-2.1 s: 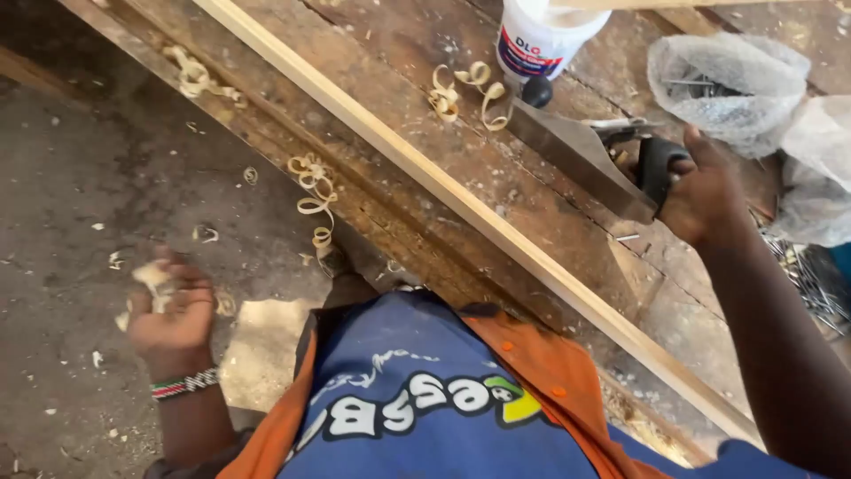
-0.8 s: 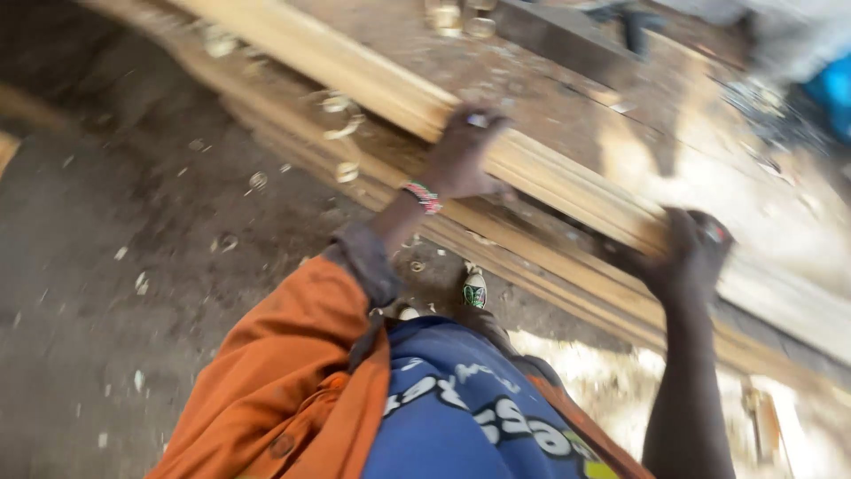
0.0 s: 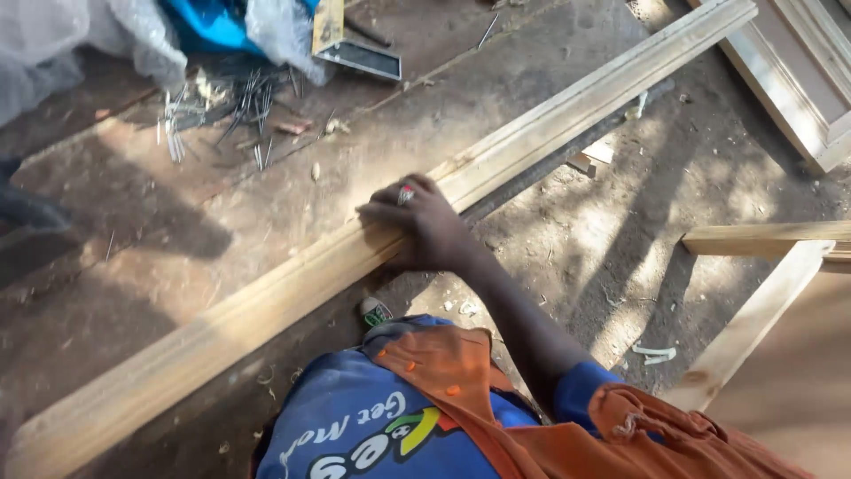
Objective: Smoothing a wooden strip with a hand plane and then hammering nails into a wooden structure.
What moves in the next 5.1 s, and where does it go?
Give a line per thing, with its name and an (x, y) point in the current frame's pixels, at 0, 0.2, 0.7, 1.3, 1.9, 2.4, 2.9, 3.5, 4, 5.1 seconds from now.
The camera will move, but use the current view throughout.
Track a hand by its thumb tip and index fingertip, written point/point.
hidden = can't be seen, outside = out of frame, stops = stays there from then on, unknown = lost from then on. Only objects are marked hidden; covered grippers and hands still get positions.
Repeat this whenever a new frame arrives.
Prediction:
long moulded wooden strip: (312, 279) (315, 278) (292, 300) (74, 425) (175, 365) (214, 354) (297, 281) stops
handful of nails: hidden hidden hidden hidden hidden hidden (252, 124) (252, 107) (161, 255) (159, 289)
right hand: (374, 287)/(360, 212) (377, 288)/(363, 215) (358, 276)/(325, 210) (168, 389)/(146, 338) unknown

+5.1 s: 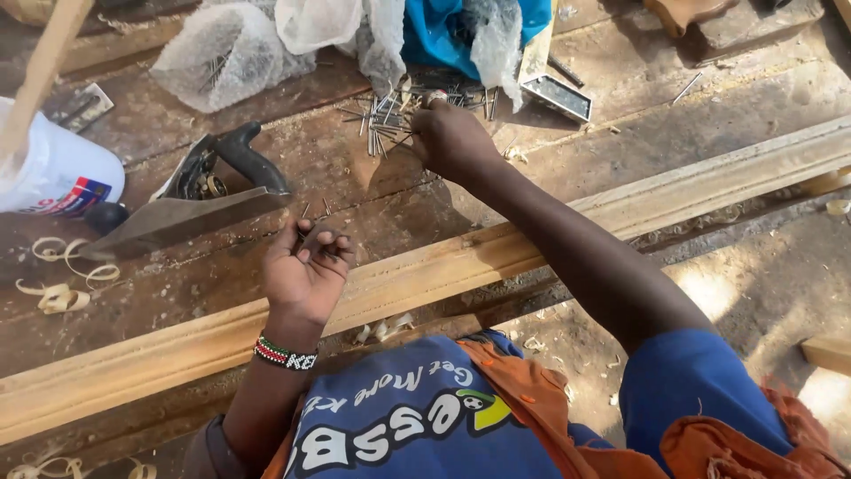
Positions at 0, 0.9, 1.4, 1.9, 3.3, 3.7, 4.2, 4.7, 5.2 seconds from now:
handful of nails: (316, 247) (335, 266) (261, 357) (383, 324) outside outside outside outside outside
left hand: (291, 216)/(303, 225) (321, 231)/(326, 231) (220, 339)/(223, 343) (379, 324)/(364, 311) outside outside outside outside outside
right hand: (422, 140)/(420, 142) (562, 82)/(555, 78) outside outside outside outside outside outside outside

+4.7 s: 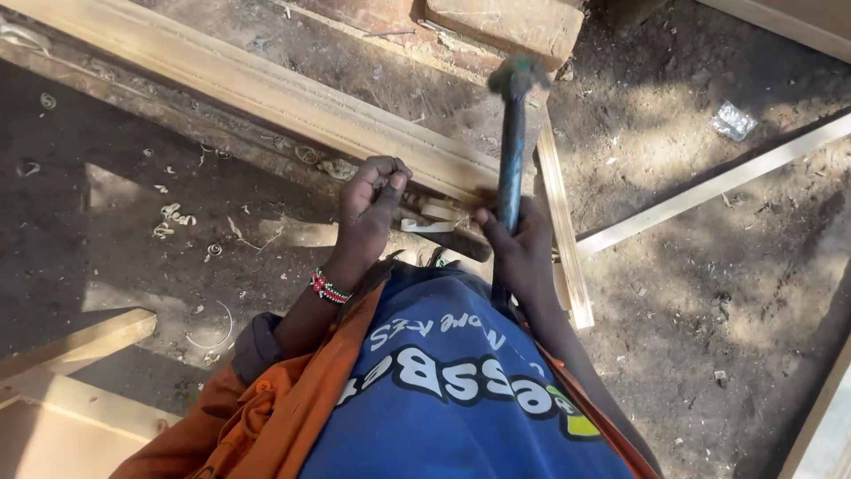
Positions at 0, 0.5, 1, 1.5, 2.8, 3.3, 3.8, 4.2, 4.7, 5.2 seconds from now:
claw hammer: (512, 153) (608, 173) (659, 243) (563, 253) (508, 248) (526, 246) (555, 263) (537, 282) (546, 267) (610, 238)
handful of nails: (382, 182) (452, 161) hidden hidden hidden hidden hidden hidden hidden hidden
steel nail: hidden hidden (490, 154) (486, 174) (479, 177) stops
left hand: (398, 175)/(409, 174) (474, 154)/(476, 150) (486, 155)/(491, 157) (480, 170)/(484, 173) (463, 125)/(476, 124) (455, 103)/(460, 93) (411, 81)/(415, 77) (450, 237)/(444, 241) (468, 270)/(464, 278) (479, 157)/(483, 163)
right hand: (473, 209)/(483, 204) (566, 230)/(576, 248) (596, 307)/(594, 297) (547, 308)/(547, 280) (520, 319)/(545, 277) (538, 307)/(561, 267) (491, 300)/(510, 266) (474, 319)/(486, 300) (483, 311)/(489, 302) (559, 305)/(556, 290)

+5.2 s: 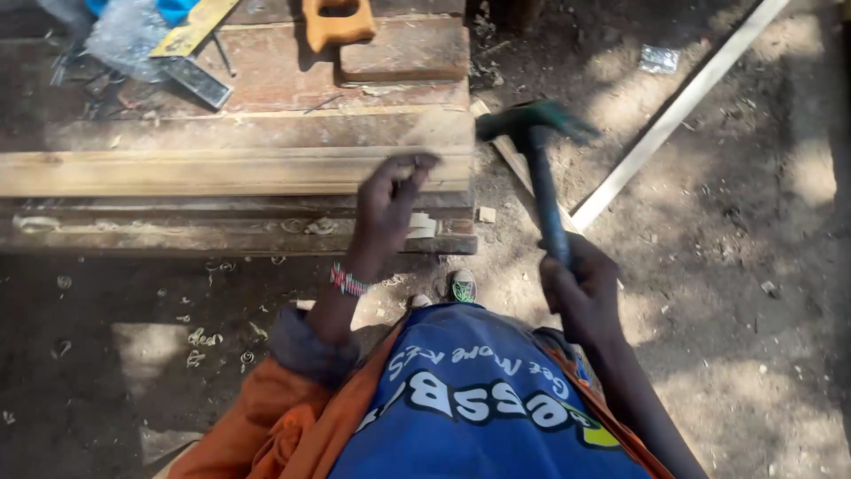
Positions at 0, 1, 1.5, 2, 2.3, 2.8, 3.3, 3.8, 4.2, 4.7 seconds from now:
claw hammer: (543, 180) (511, 133) (585, 67) (496, 162) (425, 188) (417, 183) (430, 209) (421, 279) (446, 281) (455, 329)
steel nail: (433, 162) (443, 133) (440, 143) stops
left hand: (424, 166)/(431, 169) (438, 138)/(443, 132) (378, 116)/(377, 106) (378, 182)/(377, 188) (432, 231)/(417, 232) (419, 229)/(423, 238) (417, 283)/(425, 288) (342, 327)/(352, 322) (331, 300)/(340, 291) (303, 226)/(315, 219)
right hand: (543, 259)/(537, 249) (556, 205)/(540, 234) (593, 170)/(583, 206) (477, 248)/(492, 267) (440, 266)/(454, 264) (443, 261)/(446, 266) (435, 291)/(440, 299) (401, 362)/(395, 365) (424, 367)/(415, 385) (448, 399)/(443, 417)

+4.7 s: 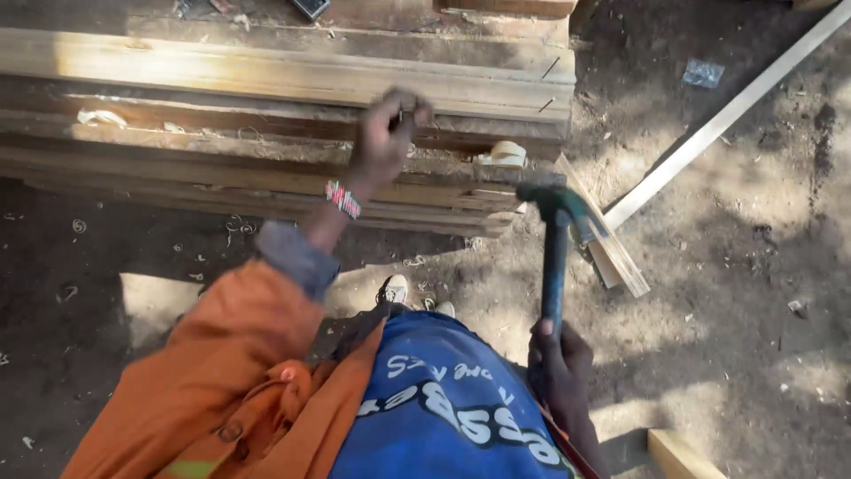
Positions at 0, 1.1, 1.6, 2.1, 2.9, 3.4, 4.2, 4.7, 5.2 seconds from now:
claw hammer: (555, 253) (455, 135) (450, 130) (462, 117) (534, 69) (496, 170) (428, 182) (329, 176) (308, 176)
steel nail: hidden (430, 89) (422, 92) (418, 92) stops
left hand: (426, 115)/(432, 116) (419, 97)/(436, 88) (420, 94)/(433, 92) (414, 77)/(429, 70) (375, 47)/(392, 25) (375, 32)/(384, 30) (400, 196)/(410, 205) (343, 185)/(349, 173) (329, 191)/(332, 174)
right hand: (544, 323)/(531, 346) (435, 210)/(425, 237) (432, 207)/(422, 234) (445, 203)/(436, 238) (471, 203)/(467, 229) (451, 235)/(440, 272) (394, 250)/(402, 261) (413, 338)/(434, 298) (333, 385)/(352, 315)

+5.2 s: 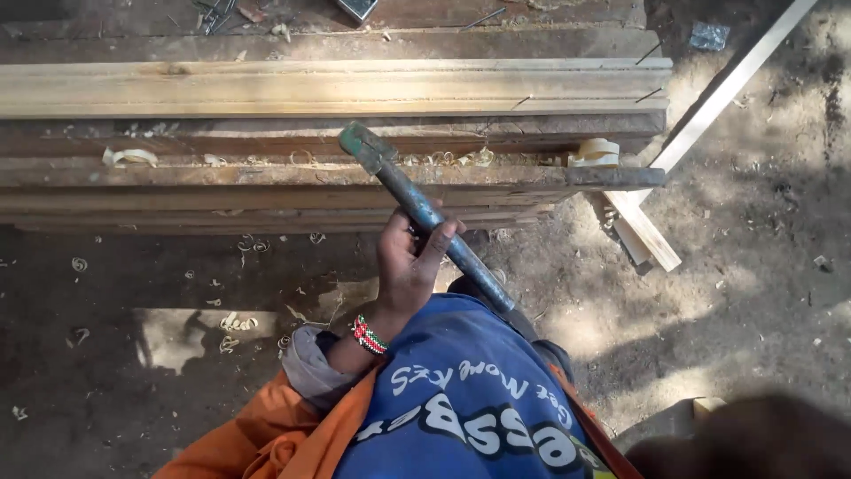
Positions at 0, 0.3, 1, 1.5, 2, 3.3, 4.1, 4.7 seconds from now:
long moulded wooden strip: (312, 89) (312, 89) (312, 89) (312, 89) (312, 89) (312, 89) (312, 89) (370, 101)
claw hammer: (423, 213) (448, 204) (521, 194) (578, 156) (640, 148) outside (653, 73) (711, 205)
steel nail: hidden hidden hidden hidden (516, 29) (527, 60) stops
left hand: (454, 228)/(445, 206) (484, 240)/(476, 217) (493, 252)/(504, 234) (516, 220)/(514, 218) (524, 35)/(517, 52) (455, 6)/outside (447, 5)/outside (332, 134)/(314, 65)
right hand: outside/(713, 438) (482, 293)/(479, 285) (496, 270)/(496, 281) (574, 238)/(563, 256) (638, 220)/(641, 245) outside/(764, 75) (666, 138)/(661, 189) (698, 261)/(670, 297)

